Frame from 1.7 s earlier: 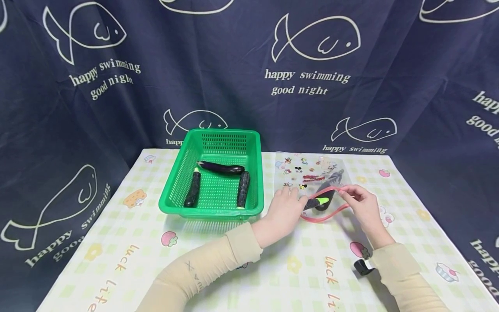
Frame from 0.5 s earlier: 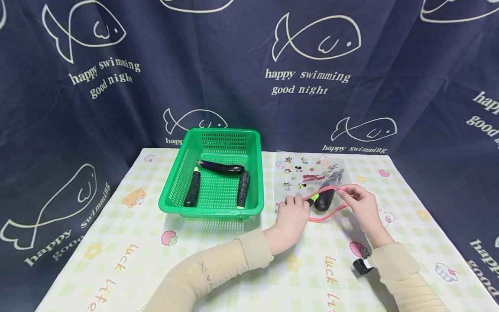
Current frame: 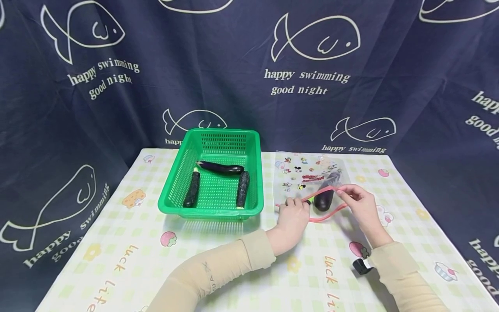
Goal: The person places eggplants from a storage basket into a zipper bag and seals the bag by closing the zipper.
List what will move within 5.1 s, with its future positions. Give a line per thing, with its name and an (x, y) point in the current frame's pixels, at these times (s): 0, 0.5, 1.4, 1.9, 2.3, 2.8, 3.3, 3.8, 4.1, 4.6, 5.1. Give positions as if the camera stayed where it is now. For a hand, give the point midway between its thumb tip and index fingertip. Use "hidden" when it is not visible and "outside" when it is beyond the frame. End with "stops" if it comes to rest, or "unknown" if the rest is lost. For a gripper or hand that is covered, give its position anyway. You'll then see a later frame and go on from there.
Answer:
left hand: (306, 212) (307, 213) (310, 215) (309, 221) (308, 225) (310, 231) (311, 231) (312, 228) (314, 225) (315, 221) (315, 220)

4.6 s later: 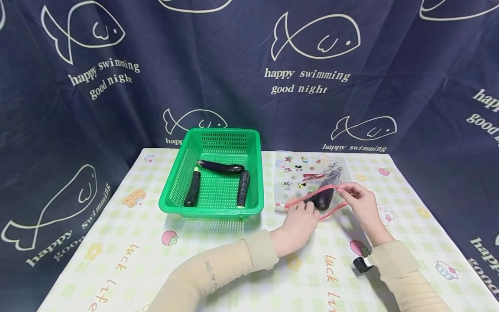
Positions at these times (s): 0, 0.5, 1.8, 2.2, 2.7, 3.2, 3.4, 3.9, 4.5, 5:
left hand: (316, 220) (316, 219) (319, 230) (318, 225) (317, 219) (317, 218) (317, 218) (319, 221) (326, 223) (319, 214)

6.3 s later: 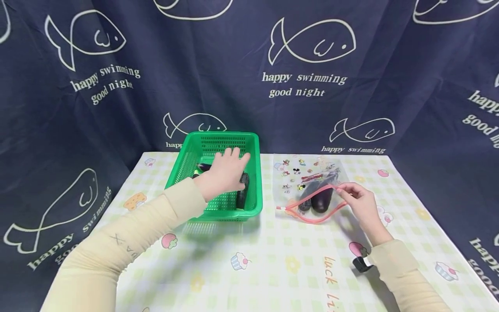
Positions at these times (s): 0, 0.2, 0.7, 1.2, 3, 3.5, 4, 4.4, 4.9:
dark eggplant with pale green stem: (196, 176) (196, 176) (196, 176) (197, 195) hidden hidden (207, 186) (209, 182) (212, 178)
left hand: (252, 171) (244, 173) (223, 178) (212, 186) unknown

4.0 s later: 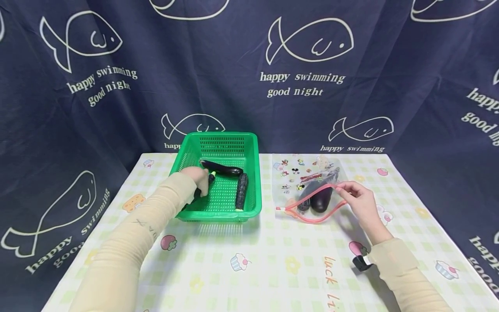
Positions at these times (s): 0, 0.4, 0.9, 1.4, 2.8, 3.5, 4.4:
dark eggplant with pale green stem: (202, 188) (204, 184) (207, 180) (209, 175) (234, 169) (254, 175) (290, 187)
left hand: (209, 181) (211, 175) (216, 171) (220, 169) (247, 168) (265, 174) (299, 192)

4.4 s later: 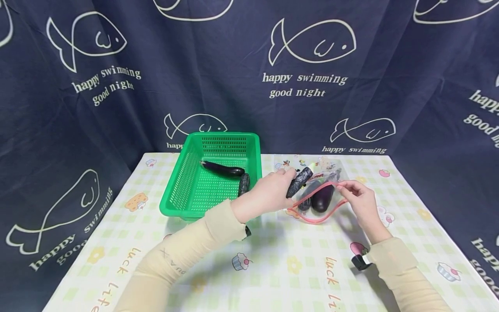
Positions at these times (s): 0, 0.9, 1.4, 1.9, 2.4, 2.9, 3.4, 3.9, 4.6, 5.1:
dark eggplant with pale green stem: (294, 186) (313, 202) (318, 207) (322, 208) (323, 208) (322, 205) (320, 203) (319, 204) (316, 209) (315, 209)
left hand: (300, 192) (315, 211) (318, 215) (320, 217) (322, 218) (323, 216) (323, 213) (321, 217) (316, 226) (317, 228)

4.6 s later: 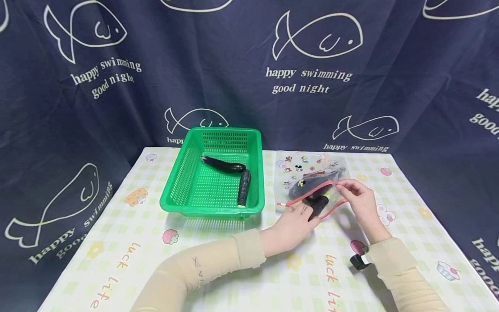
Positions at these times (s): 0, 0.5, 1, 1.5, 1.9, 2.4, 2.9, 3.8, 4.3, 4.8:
dark eggplant with pale green stem: (317, 207) (317, 207) (320, 204) (323, 200) (325, 196) stops
left hand: (317, 225) (319, 226) (321, 223) (328, 218) (331, 216) (335, 212) (335, 209) (333, 210) (332, 212) (330, 214)

